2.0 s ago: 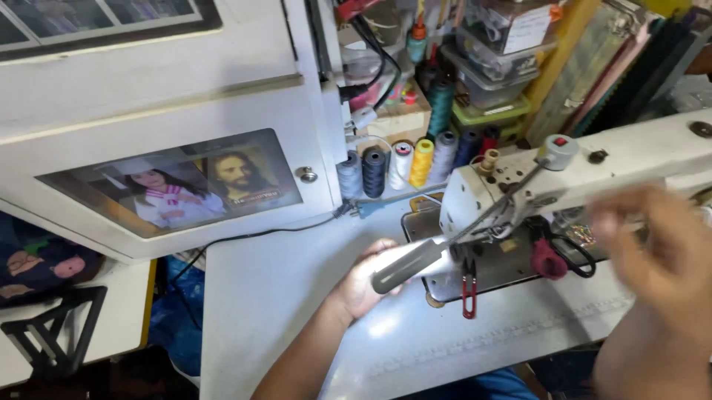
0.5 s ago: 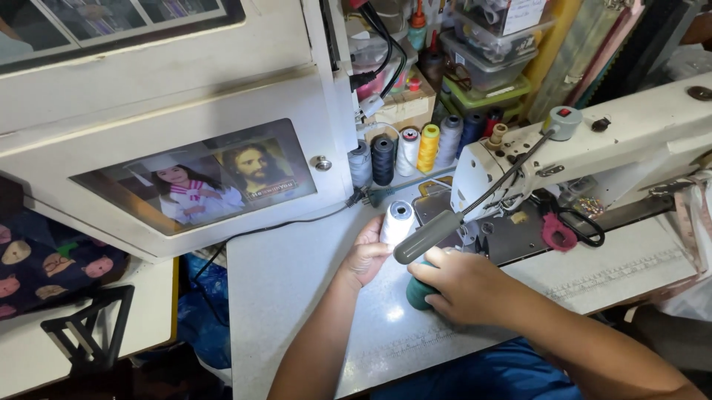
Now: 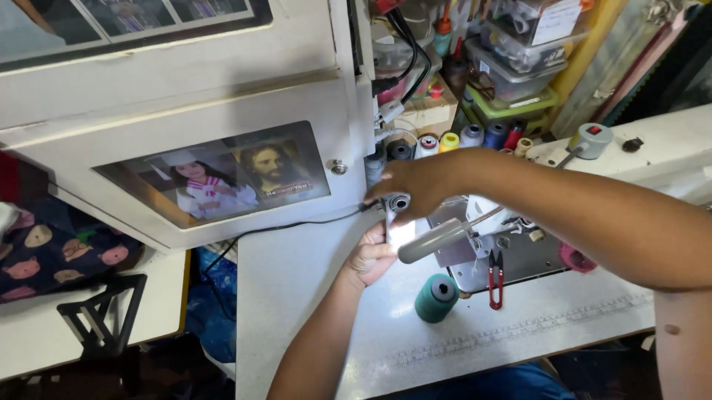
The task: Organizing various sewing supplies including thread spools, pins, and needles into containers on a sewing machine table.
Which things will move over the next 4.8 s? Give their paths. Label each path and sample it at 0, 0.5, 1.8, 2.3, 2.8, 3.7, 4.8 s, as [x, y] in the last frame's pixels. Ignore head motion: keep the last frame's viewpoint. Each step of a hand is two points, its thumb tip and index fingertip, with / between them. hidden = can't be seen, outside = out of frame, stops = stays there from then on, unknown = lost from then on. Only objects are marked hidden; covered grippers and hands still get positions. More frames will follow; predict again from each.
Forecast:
white thread cone: [398, 217] [477, 85] hidden hidden hidden hidden hidden
left hand: [400, 255]/[402, 224] [398, 243]/[414, 215] outside outside outside outside outside
right hand: [389, 219]/[366, 204] [494, 88]/[470, 64] unknown

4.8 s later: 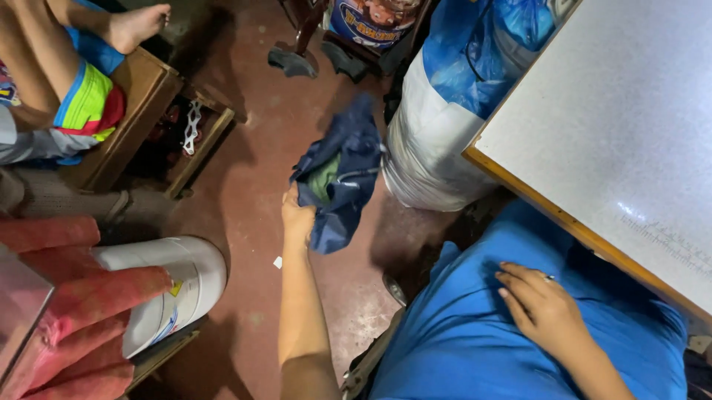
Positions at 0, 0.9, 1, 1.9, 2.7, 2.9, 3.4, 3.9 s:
navy blue fabric bag: [338, 178] [368, 323] [402, 320] [428, 293] [339, 259] [331, 235] [361, 193] [365, 204]
left hand: [310, 210]/[304, 179] [271, 398]/[239, 279] [290, 363]/[260, 254] [345, 285]/[339, 215] [274, 291]/[234, 246] [314, 297]/[261, 275] [405, 243]/[371, 236] [416, 255]/[401, 244]
right hand: [502, 291]/[496, 277] [520, 328]/[485, 316] [531, 369]/[511, 356] [551, 340]/[522, 338] [415, 233]/[415, 232] [383, 180]/[388, 180] [448, 229]/[440, 218] [562, 314]/[548, 284]

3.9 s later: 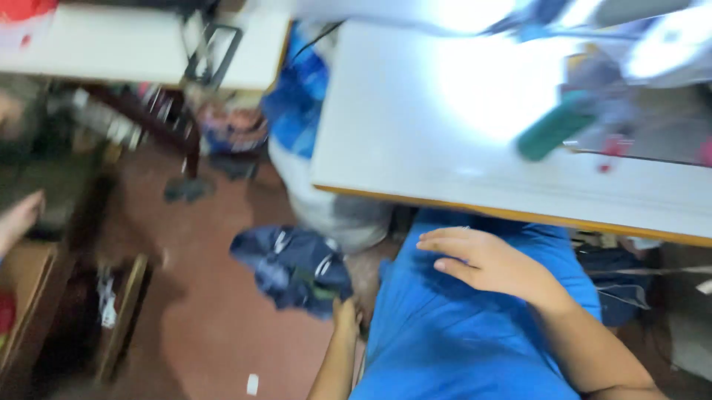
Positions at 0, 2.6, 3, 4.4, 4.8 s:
clear tub with white charger and cable: hidden outside outside [710, 145] [700, 143]
right hand: [437, 263]/[421, 248] outside outside outside outside

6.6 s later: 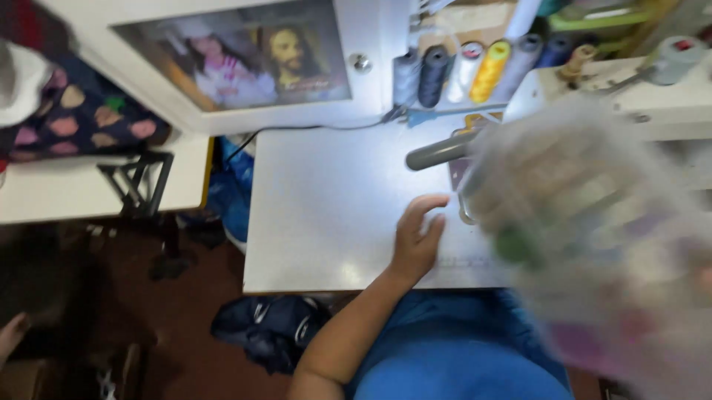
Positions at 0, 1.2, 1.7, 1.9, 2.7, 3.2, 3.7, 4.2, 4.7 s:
clear plastic box of thread spools: [595, 244] [396, 235] [398, 236] [399, 237] [402, 231] [373, 182] [377, 178] [380, 168] [362, 160]
clear plastic box lid: [601, 228] [461, 181] [464, 192] [468, 196] [461, 191] [453, 188] [450, 199] [423, 210] [423, 210]
small olive green thread spool: hidden [398, 218] [398, 218] [398, 218] [398, 218] [398, 218] [398, 218] [398, 218] [414, 166]
left hand: [438, 215]/[444, 197] [398, 284]/[361, 257] [397, 279]/[368, 254] [398, 279]/[369, 255] [395, 272]/[368, 242] [313, 175]/[320, 163] [343, 160]/[363, 144] [337, 158]/[353, 136] [327, 160]/[342, 134]
right hand: [614, 318]/[596, 288] [511, 228]/[508, 207] [478, 253]/[515, 220] [481, 261]/[530, 229] [475, 250]/[481, 237] [454, 252]/[456, 242] [454, 273]/[451, 253] [400, 186]/[402, 174] [432, 156]/[429, 155]

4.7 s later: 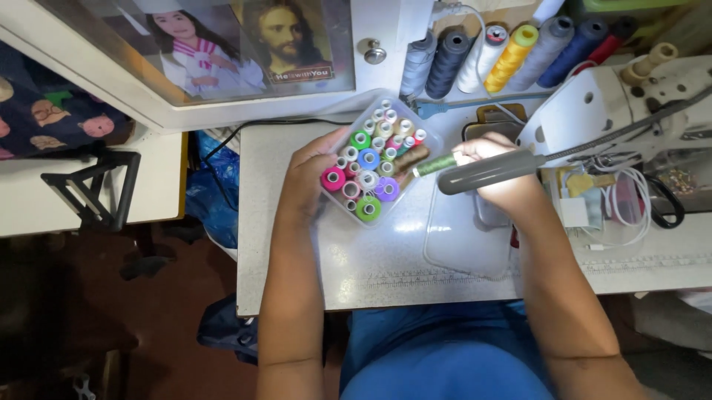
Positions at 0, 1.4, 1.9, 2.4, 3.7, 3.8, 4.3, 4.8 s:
navy blue fabric bag: [226, 330] [226, 330] [226, 330] [232, 353] [260, 365] [260, 365] [260, 365] hidden
clear plastic box of thread spools: [374, 159] [365, 150] [365, 150] [365, 150] [365, 150] [360, 149] [363, 157] [367, 295]
clear plastic box lid: [467, 228] [509, 235] [506, 226] hidden [373, 135] [365, 143] [370, 153] [392, 299]
small olive green thread spool: [434, 166] [418, 207] stops
left hand: [344, 168]/[358, 134] [160, 378]/[146, 366] outside [312, 320]/[305, 320] [349, 233]/[283, 199] [348, 188]/[297, 165] [362, 188]/[305, 159] [333, 317]/[320, 230]
right hand: [458, 155]/[453, 154] [498, 313]/[497, 293] unknown

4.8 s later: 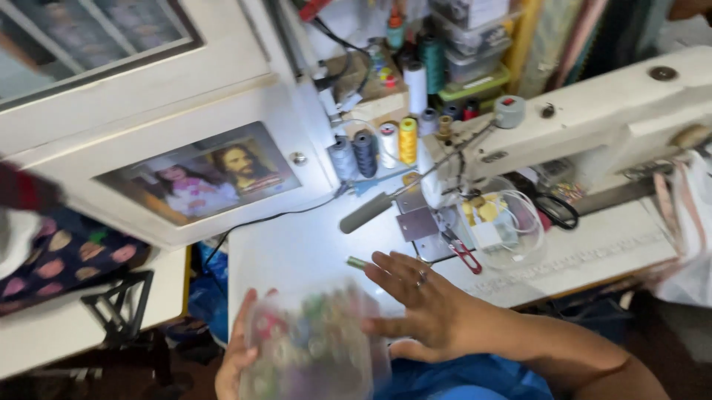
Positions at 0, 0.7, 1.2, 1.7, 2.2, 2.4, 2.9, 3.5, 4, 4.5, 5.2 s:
clear tub with white charger and cable: [498, 226] [498, 226] [498, 226] [498, 226] [498, 226] [498, 226] [505, 232] [590, 242] [402, 28] hidden hidden
clear plastic box of thread spools: [311, 347] [514, 146] [386, 36] [349, 67] [353, 74] [354, 74] [354, 74] [354, 74] [354, 74] [354, 74] hidden
clear plastic box lid: [311, 336] [520, 120] [384, 17] [348, 50] [352, 59] [350, 57] [350, 57] [350, 57] hidden hidden hidden
left hand: [256, 353]/[254, 292] [322, 240]/[322, 227] [315, 233]/[312, 221] [315, 234]/[314, 224] [315, 233]/[314, 224] [315, 232]/[314, 224] [318, 231]/[317, 222] [316, 235]/[315, 226] [315, 230]/[317, 220] [316, 233]/[315, 225] [316, 231]/[314, 226]
right hand: [383, 349]/[363, 326] [573, 215]/[611, 155] [418, 61]/[395, 8] [370, 92]/[349, 45] [388, 82]/[354, 55] [428, 69]/[397, 46] [522, 285]/[520, 252] [692, 293]/[684, 231] [427, 48]/[423, 42] [376, 76]/[378, 74] [536, 187]/[549, 167]

